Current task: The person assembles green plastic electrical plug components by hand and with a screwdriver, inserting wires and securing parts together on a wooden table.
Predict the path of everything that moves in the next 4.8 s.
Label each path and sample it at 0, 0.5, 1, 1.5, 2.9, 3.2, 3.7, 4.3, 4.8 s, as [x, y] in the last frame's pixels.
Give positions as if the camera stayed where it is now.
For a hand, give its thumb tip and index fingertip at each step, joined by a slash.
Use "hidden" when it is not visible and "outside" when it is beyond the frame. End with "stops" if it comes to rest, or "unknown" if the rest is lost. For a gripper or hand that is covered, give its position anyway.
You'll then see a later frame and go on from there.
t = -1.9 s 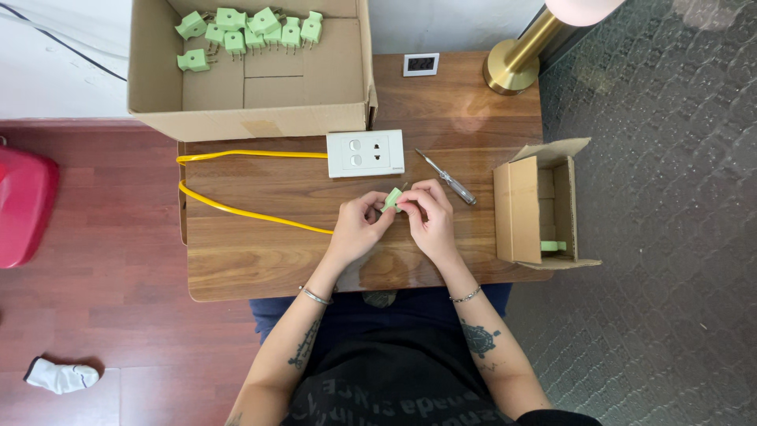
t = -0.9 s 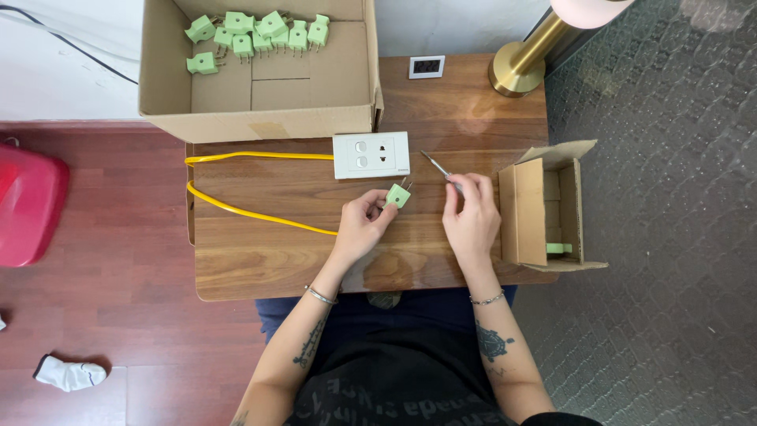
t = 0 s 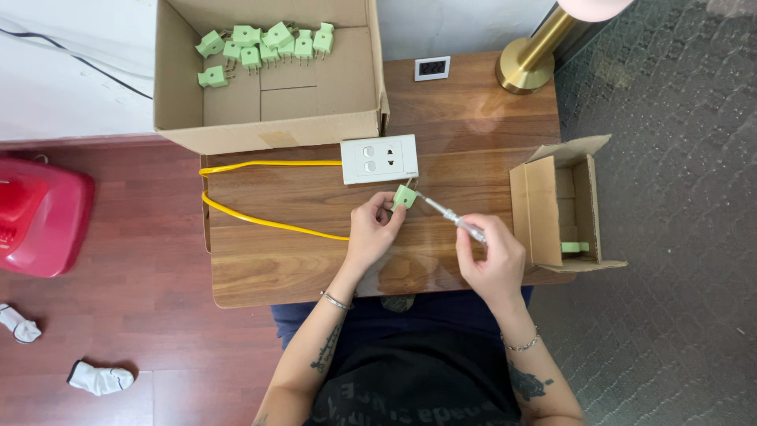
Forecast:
right hand: [457, 227]/[459, 224] [447, 234]/[450, 231] [448, 230]/[448, 230] [446, 230]/[448, 222] [442, 230]/[445, 227] [439, 225]/[450, 228] [448, 229]/[450, 221] [437, 222]/[447, 219] [442, 224]/[449, 224]

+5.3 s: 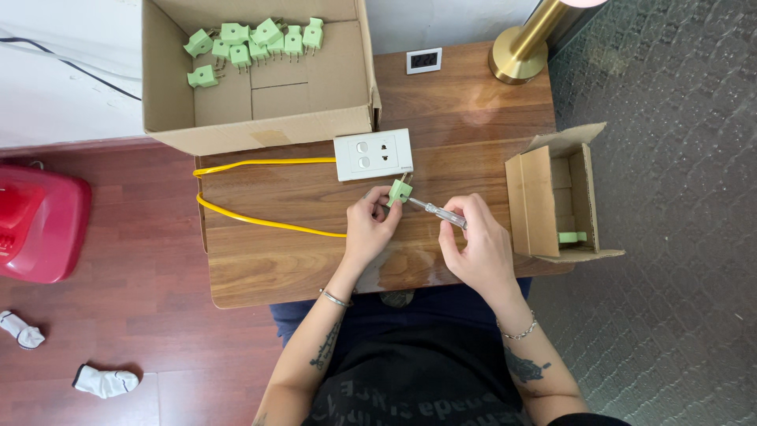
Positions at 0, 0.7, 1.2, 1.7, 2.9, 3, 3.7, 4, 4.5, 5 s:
right hand: [441, 222]/[445, 212] [433, 215]/[443, 217] [439, 221]/[442, 217] [432, 219]/[442, 215] [432, 221]/[440, 211] [433, 223]/[437, 213] [428, 212]/[440, 215] [430, 214]/[442, 216] stops

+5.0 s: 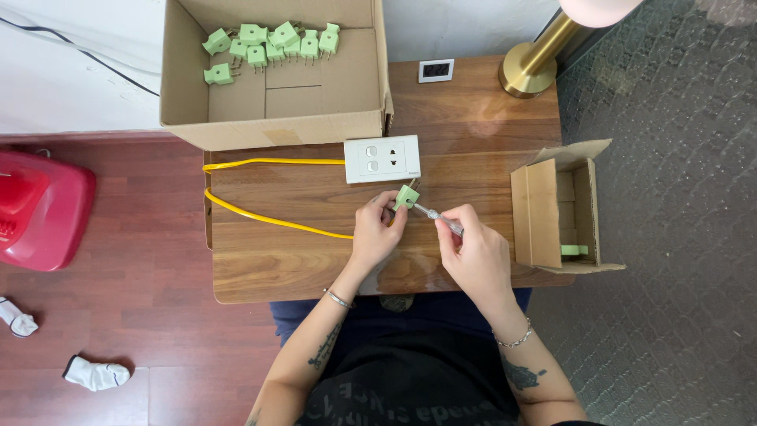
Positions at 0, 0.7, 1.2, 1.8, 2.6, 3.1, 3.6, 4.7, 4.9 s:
green plastic plug: [407, 196] [407, 197] [407, 197] [408, 199] [410, 201] [413, 199] [422, 161] [394, 148] [394, 148]
clear-handled screwdriver: [438, 217] [435, 215] [448, 218] [468, 179] stops
yellow cable: [242, 212] [243, 212] [244, 212] [243, 213] [243, 211] [242, 212] [246, 190] [248, 170] [248, 169]
left hand: [401, 210]/[404, 198] [402, 210]/[404, 198] [401, 209]/[403, 199] [402, 211]/[403, 199] [403, 213]/[405, 201] [412, 213]/[404, 207] [403, 217]/[408, 213] [377, 165]/[361, 142] [377, 164]/[360, 142]
right hand: [438, 223]/[446, 221] [432, 218]/[444, 222] [449, 220]/[455, 220] [468, 192]/[478, 194] [463, 195]/[464, 195] [415, 207]/[408, 200] [417, 164]/[416, 155] [383, 155]/[392, 140] [383, 156]/[391, 141]

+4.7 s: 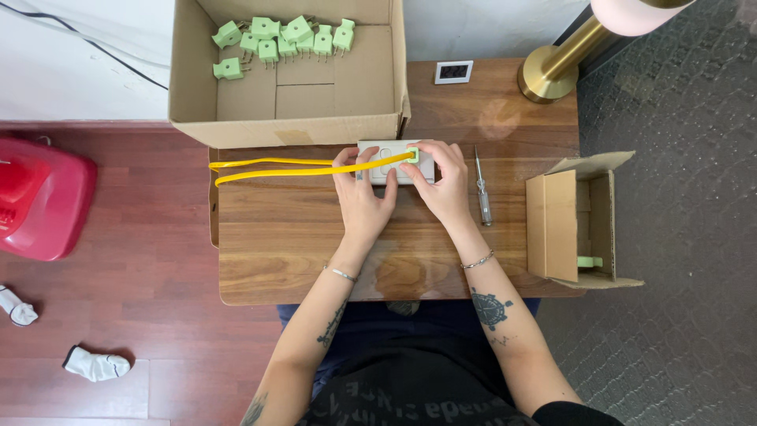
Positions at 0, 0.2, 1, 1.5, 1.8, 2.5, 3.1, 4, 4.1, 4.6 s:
left hand: [393, 171]/[377, 148] [392, 170]/[376, 148] [392, 172]/[385, 154] [392, 172]/[385, 154] [391, 172]/[382, 154] [386, 165]/[382, 152] [386, 165]/[384, 152] [378, 167]/[382, 154] [379, 167]/[382, 154] [391, 170]/[385, 150]

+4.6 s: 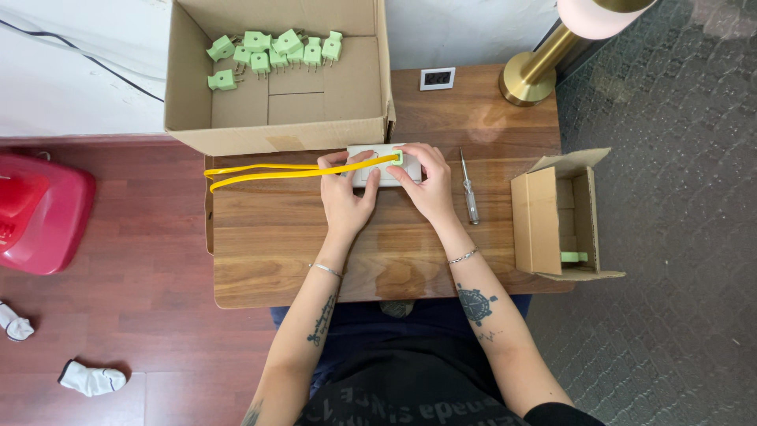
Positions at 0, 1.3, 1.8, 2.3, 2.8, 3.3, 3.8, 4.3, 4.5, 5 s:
left hand: [378, 171]/[372, 152] [392, 178]/[377, 153] stops

